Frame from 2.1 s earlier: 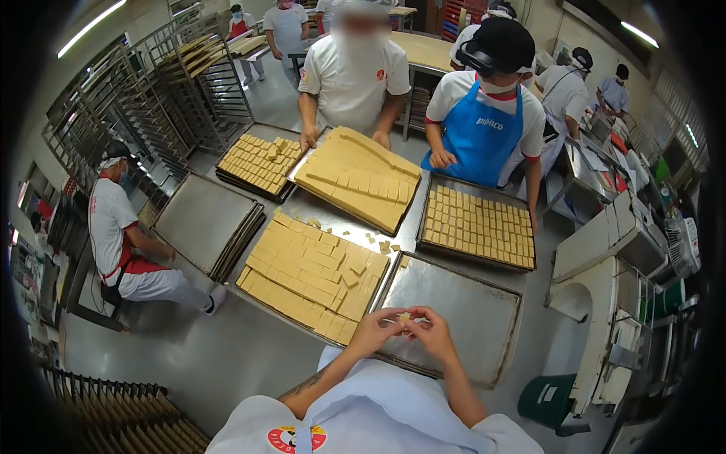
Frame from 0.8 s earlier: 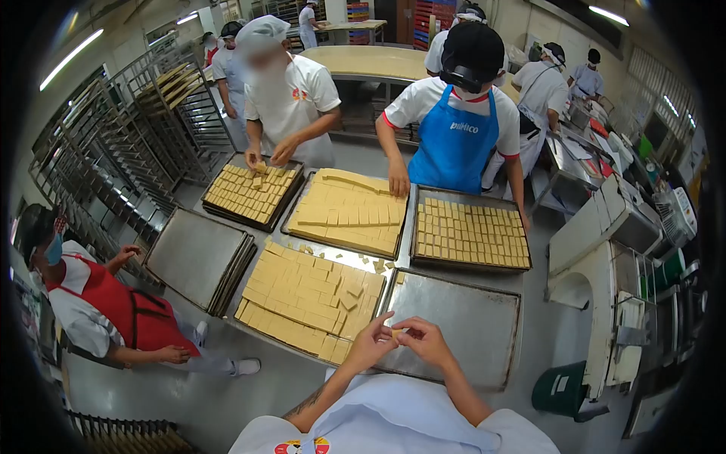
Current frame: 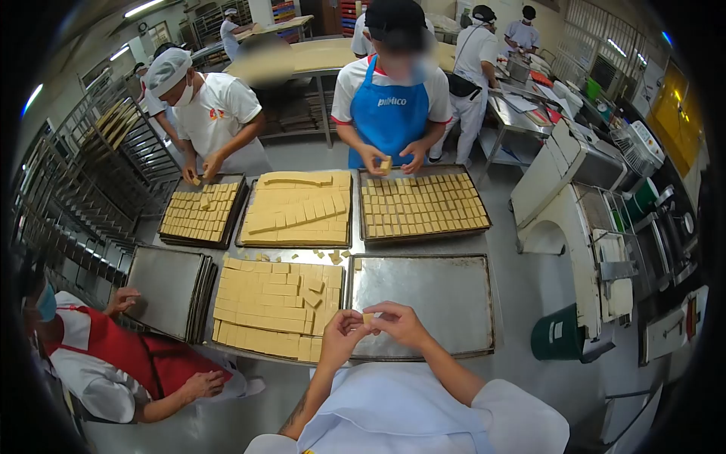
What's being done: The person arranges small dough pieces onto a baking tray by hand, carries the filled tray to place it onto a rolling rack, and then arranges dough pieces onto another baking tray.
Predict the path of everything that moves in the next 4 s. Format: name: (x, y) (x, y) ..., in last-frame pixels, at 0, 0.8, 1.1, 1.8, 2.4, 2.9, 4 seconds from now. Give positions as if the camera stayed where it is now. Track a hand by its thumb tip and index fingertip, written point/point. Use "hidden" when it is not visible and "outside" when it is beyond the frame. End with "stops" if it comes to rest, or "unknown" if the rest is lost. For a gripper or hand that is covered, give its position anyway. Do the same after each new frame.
small yellow dough piece: (370, 319) (372, 313) (369, 315) (372, 312) (377, 307) (388, 299) (365, 262)
small yellow dough piece: (365, 319) (367, 314) (364, 317) (366, 312) (372, 308) (349, 318) (342, 328)
left hand: (368, 326)/(361, 317) (369, 318)/(362, 311) (367, 320)/(361, 313) (367, 318)/(363, 312) (373, 314)/(367, 307) (352, 325)/(343, 314) (344, 333)/(337, 326)
right hand: (373, 321)/(366, 312) (372, 315)/(367, 306) (369, 318)/(364, 309) (373, 313)/(367, 304) (379, 311)/(372, 294) (385, 299)/(380, 291) (370, 264)/(370, 259)

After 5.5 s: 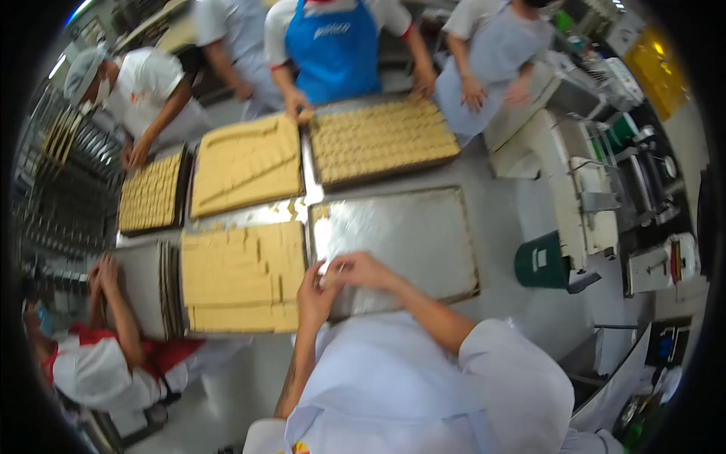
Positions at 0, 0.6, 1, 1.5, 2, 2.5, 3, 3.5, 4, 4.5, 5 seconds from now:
small yellow dough piece: (326, 272) (335, 212) stops
left hand: (335, 283)/(322, 262) (322, 301)/(314, 289) (324, 300)/(317, 288) (332, 298)/(329, 288) (333, 298)/(332, 287) (333, 299)/(330, 289) (334, 303)/(331, 292) (332, 304)/(328, 293) (325, 305)/(322, 293) (286, 318)/(283, 312) (268, 303)/(274, 299)
right hand: (332, 278)/(328, 273) (337, 209)/(339, 204) (337, 217)/(338, 205) (341, 211)/(343, 208) (344, 217)/(343, 211) (344, 214)/(343, 209) (345, 215)/(343, 208) (338, 216)/(339, 209) (337, 215)/(337, 208) (275, 275)/(279, 269) (269, 291)/(274, 276)

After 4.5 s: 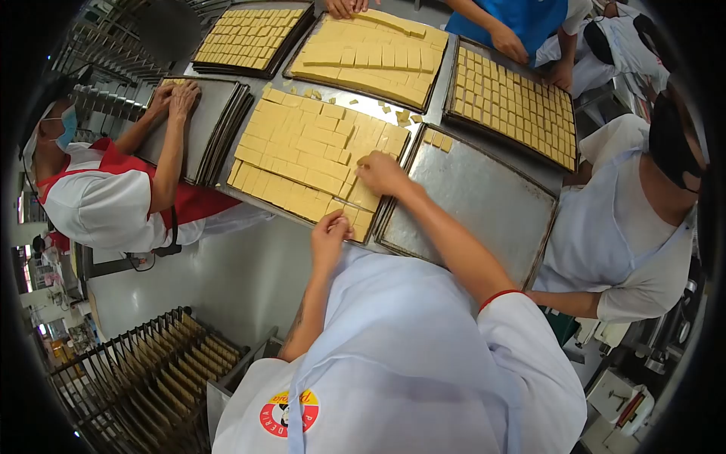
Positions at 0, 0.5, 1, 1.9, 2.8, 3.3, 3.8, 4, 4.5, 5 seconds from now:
strip of cut yellow dough: (348, 185) (349, 180) (341, 182) (390, 220) (418, 262) (402, 241) (425, 247) (433, 249) (453, 254) (442, 246)
small yellow dough piece: hidden hidden hidden (407, 205) (445, 243) (451, 239) (469, 245) (484, 240) (519, 223) (509, 215)
left hand: (345, 220)/(343, 212) (334, 196)/(341, 195) (329, 194)/(334, 195) (360, 210)/(371, 213) (429, 219)/(436, 237) (413, 213)/(419, 221) (448, 266)/(449, 249) (452, 274)/(454, 262) (450, 261)/(456, 250) (450, 242)/(459, 233)
right hand: (357, 172)/(362, 168) (342, 185)/(353, 172) (336, 177)/(349, 170) (392, 219)/(393, 209) (431, 249)/(427, 245) (438, 241)/(436, 236) (460, 241)/(457, 238) (476, 235)/(474, 231) (513, 217)/(524, 200) (498, 215)/(515, 189)

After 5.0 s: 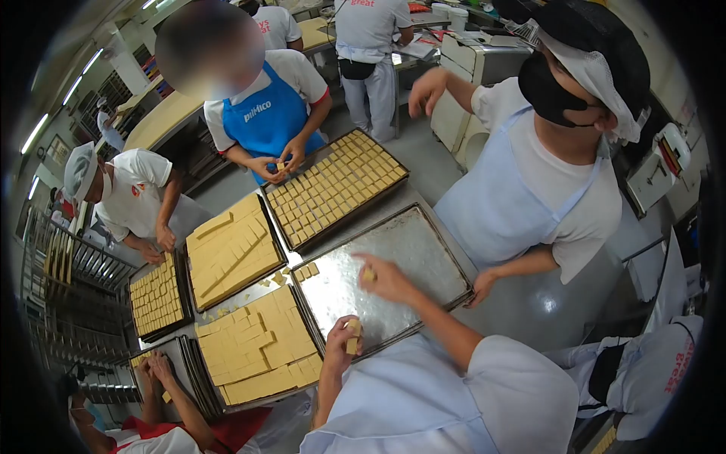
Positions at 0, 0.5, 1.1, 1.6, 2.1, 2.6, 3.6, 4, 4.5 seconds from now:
strip of cut yellow dough: (354, 336) (338, 355) (341, 354) (343, 354) (338, 353) (343, 346) (383, 337) (385, 339) (389, 328)
small yellow dough piece: (369, 275) (363, 294) (355, 314) (342, 324) (337, 324) (343, 323) (396, 314) (399, 313) (404, 306)
left hand: (353, 330)/(356, 317) (334, 334)/(338, 337) (341, 332)/(341, 329) (343, 333)/(337, 335) (337, 330)/(331, 329) (340, 327)/(334, 326) (394, 319)/(389, 316) (399, 320)/(393, 316) (404, 312)/(397, 306)
right hand: (361, 283)/(354, 257) (364, 310)/(359, 295) (345, 320)/(340, 314) (342, 325)/(338, 321) (341, 326)/(335, 321) (356, 315)/(351, 289) (400, 320)/(397, 306) (400, 314)/(398, 307) (406, 307)/(404, 300)

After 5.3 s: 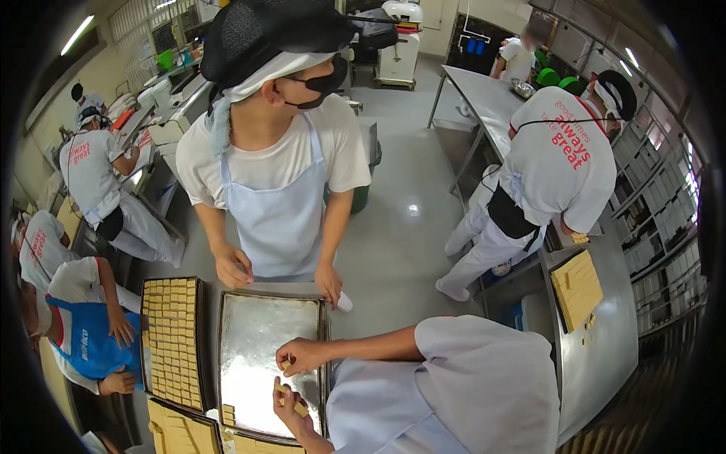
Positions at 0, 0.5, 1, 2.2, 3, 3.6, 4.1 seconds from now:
strip of cut yellow dough: (294, 404) (302, 427) (317, 440) (307, 451) outside outside outside
small yellow dough piece: (286, 365) (295, 385) (264, 376) (226, 402) (223, 403) (230, 413) (230, 413)
left hand: (287, 388)/(279, 381) (280, 418)/(281, 412) (296, 439)/(295, 431) (290, 451)/(290, 444) outside/(287, 453) outside outside
right hand: (289, 375)/(283, 371) (295, 392)/(289, 390) (265, 378)/(260, 377) (229, 402)/(221, 399) (224, 408)/(216, 405) outside outside

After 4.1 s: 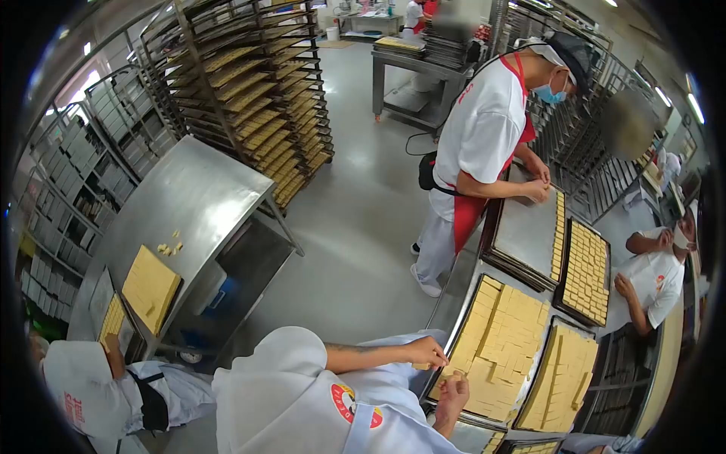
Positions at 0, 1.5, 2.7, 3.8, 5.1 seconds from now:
strip of cut yellow dough: (423, 364) (546, 378) (520, 386) (450, 404) (453, 412)
small yellow dough piece: (456, 376) hidden (481, 430) (460, 437) (458, 433)
left hand: (445, 364)/(443, 365) (534, 420)/(549, 418) (562, 380)/(548, 392) (473, 405)/(465, 411) (456, 425)/(450, 421)
right hand: (454, 376)/(456, 372) (470, 425)/(472, 425) (478, 426)/(480, 424) (462, 438)/(468, 436) (461, 435)/(465, 432)

